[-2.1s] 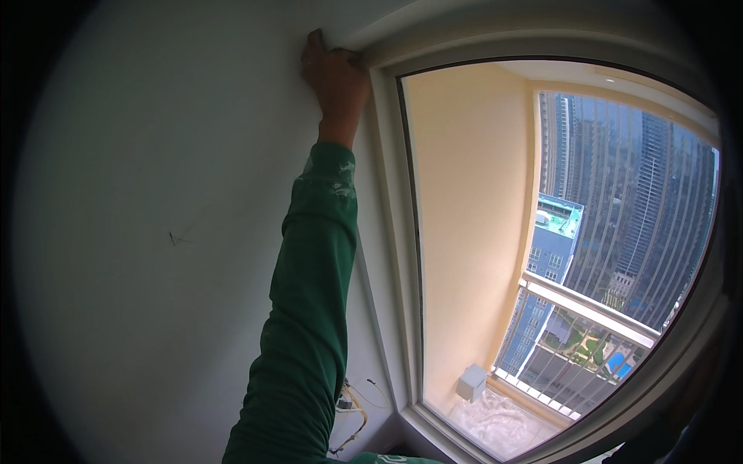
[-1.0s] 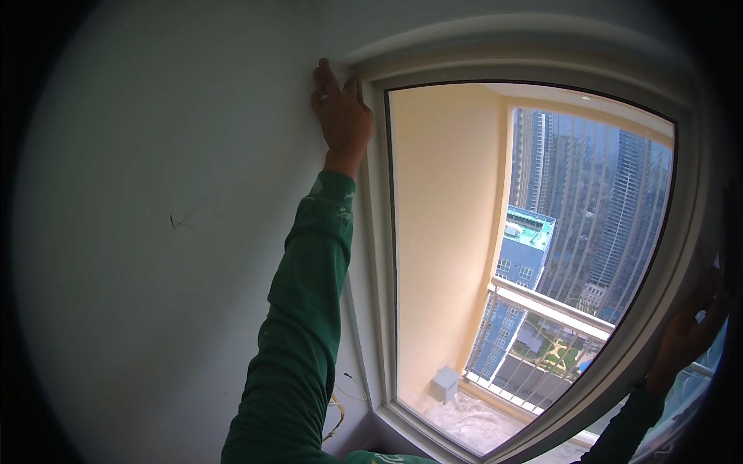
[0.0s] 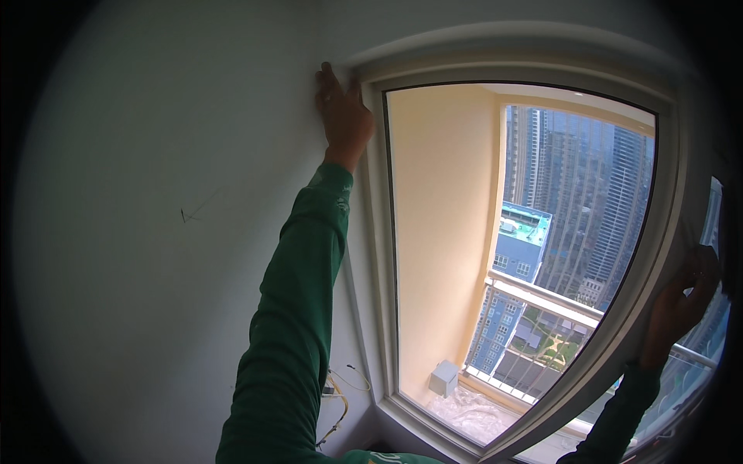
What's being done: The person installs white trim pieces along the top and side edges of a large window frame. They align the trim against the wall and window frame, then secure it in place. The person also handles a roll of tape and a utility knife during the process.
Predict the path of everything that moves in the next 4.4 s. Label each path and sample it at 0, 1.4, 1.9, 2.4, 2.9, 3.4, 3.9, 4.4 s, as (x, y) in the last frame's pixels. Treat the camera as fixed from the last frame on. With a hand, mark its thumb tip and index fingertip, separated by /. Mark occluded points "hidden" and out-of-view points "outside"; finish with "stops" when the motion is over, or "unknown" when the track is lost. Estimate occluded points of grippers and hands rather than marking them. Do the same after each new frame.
small metal utility knife: hidden hidden (498, 407) outside outside outside outside outside
left hand: (358, 98)/(357, 75) (349, 197)/(355, 172) (297, 435)/(292, 448) (226, 437)/(226, 450) (230, 440)/(226, 448) outside outside unknown
right hand: (695, 264)/(700, 249) (670, 279)/(681, 266) (496, 422)/(494, 423) outside outside outside outside outside

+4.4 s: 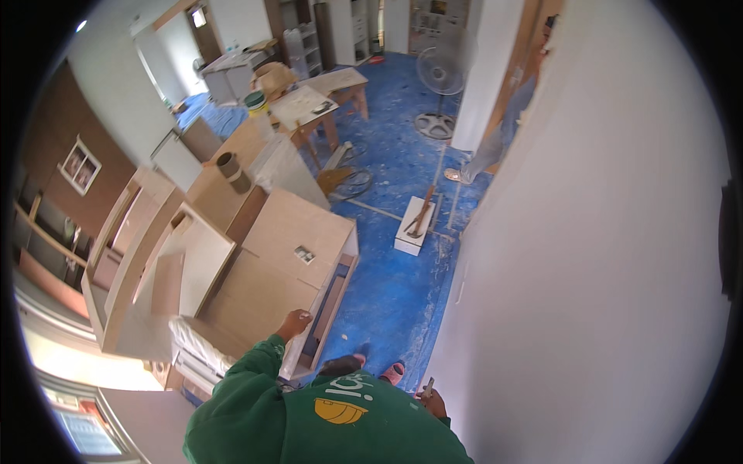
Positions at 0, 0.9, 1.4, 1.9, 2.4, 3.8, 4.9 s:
small metal utility knife: (428, 387) (376, 282) (287, 294) (296, 355) (292, 354) (270, 362) (195, 423)
left hand: (309, 320)/(307, 320) (371, 278)/(374, 282) (290, 291)/(295, 295) (297, 352)/(304, 353) (294, 352)/(300, 355) outside (197, 454)/(202, 457)
right hand: (419, 395)/(422, 387) (384, 284)/(385, 275) (385, 266)/(383, 265) (406, 266)/(407, 267) (380, 280)/(380, 280) (271, 366)/(267, 362) (195, 431)/(201, 434)

